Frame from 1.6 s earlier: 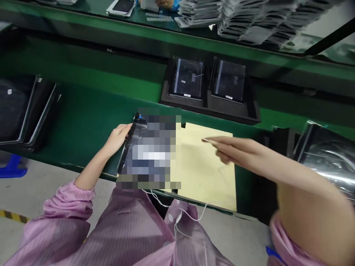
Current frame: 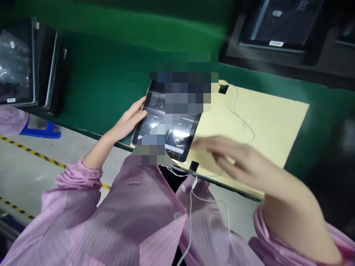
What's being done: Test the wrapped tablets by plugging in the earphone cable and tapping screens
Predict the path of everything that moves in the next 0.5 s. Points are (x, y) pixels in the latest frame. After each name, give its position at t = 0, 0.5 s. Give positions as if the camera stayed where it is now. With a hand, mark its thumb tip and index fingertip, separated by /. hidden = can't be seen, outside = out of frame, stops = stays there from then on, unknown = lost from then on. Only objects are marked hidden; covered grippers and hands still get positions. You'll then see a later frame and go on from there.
white earphone cable: (247, 140) (219, 165)
left hand: (147, 109)/(149, 95) (157, 141)/(148, 105)
right hand: (216, 147)/(192, 140) (194, 193)/(183, 192)

